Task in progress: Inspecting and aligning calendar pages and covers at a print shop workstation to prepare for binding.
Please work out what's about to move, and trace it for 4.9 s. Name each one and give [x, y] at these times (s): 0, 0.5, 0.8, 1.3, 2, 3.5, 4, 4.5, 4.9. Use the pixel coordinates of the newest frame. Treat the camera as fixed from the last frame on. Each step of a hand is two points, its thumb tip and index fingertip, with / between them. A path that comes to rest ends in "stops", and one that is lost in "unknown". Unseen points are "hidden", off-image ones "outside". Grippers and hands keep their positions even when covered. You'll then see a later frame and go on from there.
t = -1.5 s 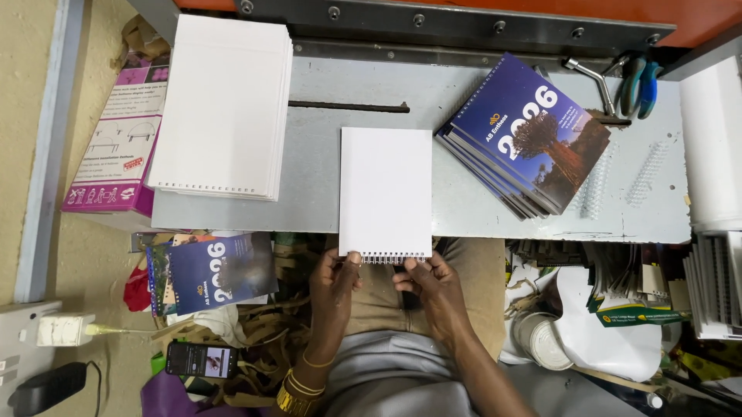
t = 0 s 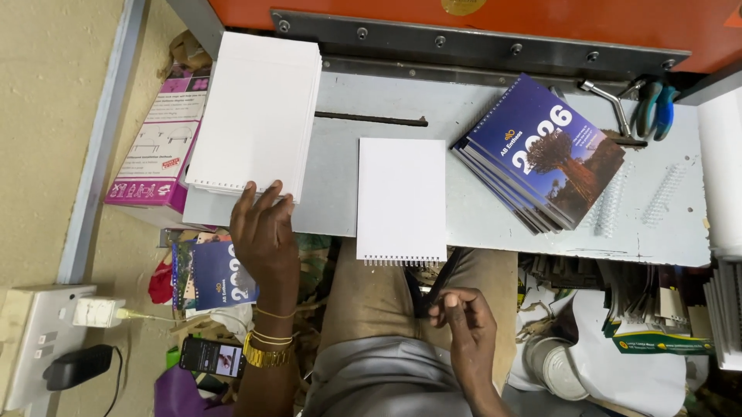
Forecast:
long white punched backing card: [254, 114] [256, 120] [289, 189] [474, 369] [414, 339] [404, 358] [399, 350] stops
left hand: [288, 203]/[290, 195] [294, 198]/[291, 188] [243, 267]/[233, 274] [386, 332]/[387, 315] [363, 282]/[354, 245] [358, 275]/[358, 261] [359, 264]/[369, 251] [369, 267]/[378, 259] [363, 258]/[377, 269]
right hand: [450, 298]/[439, 298] [431, 303]/[421, 302] [457, 295]/[447, 293] [466, 315]/[439, 291] [451, 314]/[487, 263] [448, 275]/[449, 269] [444, 272]/[452, 263] stops

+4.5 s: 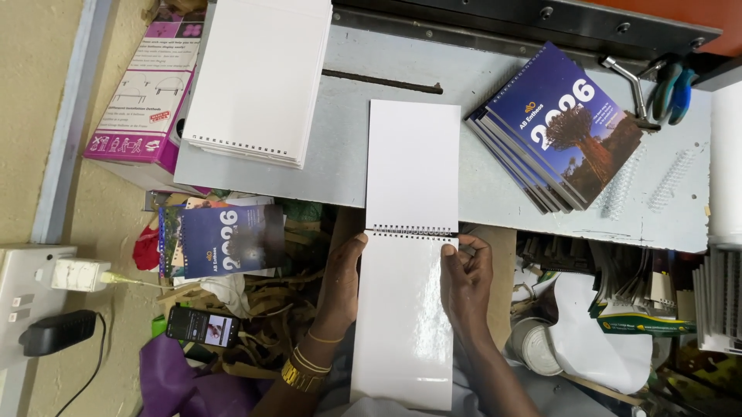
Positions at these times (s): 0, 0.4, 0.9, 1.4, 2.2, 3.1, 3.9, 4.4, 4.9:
white calendar page block with wire binding: [413, 166] [413, 166] [413, 169] [412, 168] [413, 170] [446, 216] [464, 237] [475, 276] hidden
long white punched backing card: [403, 321] [403, 319] [403, 325] [403, 318] [402, 316] [442, 295] [465, 307] [479, 317] [576, 347]
left hand: [373, 239]/[382, 232] [369, 229]/[382, 242] [368, 220]/[368, 241] [372, 211]/[376, 233] [377, 212]/[385, 228] [410, 253]/[407, 257] [441, 270]/[411, 231] [481, 328]/[459, 298] outside
right hand: [452, 244]/[462, 239] [449, 247]/[458, 241] [450, 253]/[460, 245] [454, 250]/[462, 241] [452, 251]/[462, 239] [511, 272]/[521, 267] [518, 291]/[516, 269] [559, 329]/[551, 319] outside/[604, 401]

